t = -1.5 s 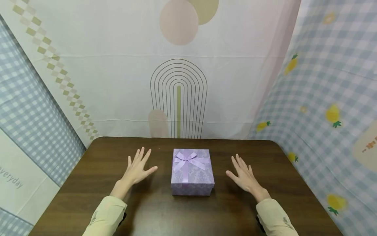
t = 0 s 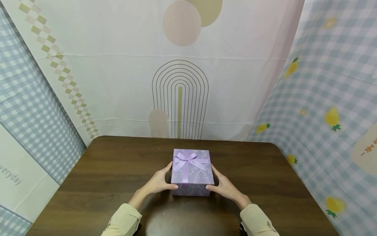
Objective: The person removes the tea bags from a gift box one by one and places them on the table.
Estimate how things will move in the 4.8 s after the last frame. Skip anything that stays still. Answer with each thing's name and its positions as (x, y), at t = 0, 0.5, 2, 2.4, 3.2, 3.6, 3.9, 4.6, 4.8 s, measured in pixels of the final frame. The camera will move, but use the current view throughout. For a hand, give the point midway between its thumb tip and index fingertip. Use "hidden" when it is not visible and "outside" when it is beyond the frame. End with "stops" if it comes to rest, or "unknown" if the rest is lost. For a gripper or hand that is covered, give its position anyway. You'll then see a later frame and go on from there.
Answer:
purple gift box lid with bow: (192, 168) (192, 168) (153, 161) (134, 165) (138, 176) stops
left hand: (176, 173) (177, 173) (137, 169) (116, 172) (121, 183) (124, 170) (137, 166) (173, 167) (178, 170)
right hand: (209, 174) (209, 174) (174, 168) (155, 172) (155, 183) (154, 175) (168, 161) (193, 166) (191, 169)

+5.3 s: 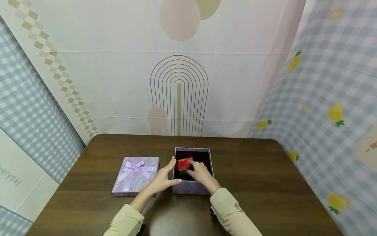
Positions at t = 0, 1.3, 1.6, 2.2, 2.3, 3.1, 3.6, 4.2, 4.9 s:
red and black tea bag: (185, 165) (185, 161) (190, 157) (217, 153) (221, 153) (226, 166) stops
right hand: (189, 166) (189, 163) (195, 159) (224, 155) (229, 156) (233, 168) (233, 165) (232, 162) (220, 153)

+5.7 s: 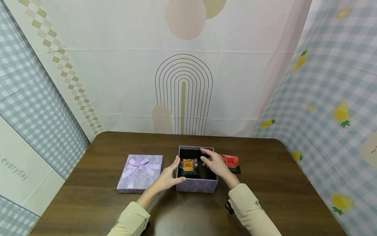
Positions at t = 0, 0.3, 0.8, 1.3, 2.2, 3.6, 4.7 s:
dark floral tea bag with orange label: (188, 167) (188, 167) (188, 167) (188, 167) (187, 162) (189, 157) (217, 148)
right hand: (202, 153) (197, 156) (193, 164) (195, 167) (192, 161) (194, 158) (223, 150)

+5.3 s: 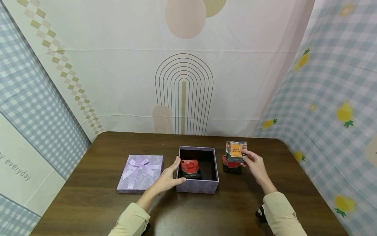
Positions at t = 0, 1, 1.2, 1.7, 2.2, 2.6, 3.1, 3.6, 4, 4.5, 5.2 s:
dark floral tea bag with orange label: (236, 152) (253, 167) stops
right hand: (243, 153) (262, 166) (262, 165) (260, 166) (254, 153) (237, 150) (216, 150) (201, 151) (195, 156) (195, 165) (195, 165)

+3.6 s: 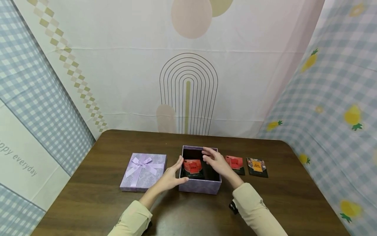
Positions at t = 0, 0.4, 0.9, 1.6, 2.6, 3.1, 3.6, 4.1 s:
red and black tea bag: (193, 168) (193, 168) (192, 168) (191, 168) (189, 164) (189, 165) (194, 160) (209, 154)
right hand: (204, 152) (198, 156) (197, 165) (197, 165) (192, 166) (191, 166) (198, 161) (215, 154)

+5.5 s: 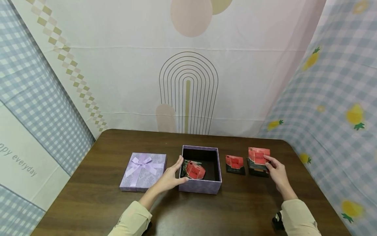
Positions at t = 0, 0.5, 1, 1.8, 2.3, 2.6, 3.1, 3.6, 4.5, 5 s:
red and black tea bag: (259, 159) (269, 162) (279, 165) hidden hidden (278, 169) stops
right hand: (266, 158) (277, 162) (287, 166) unknown

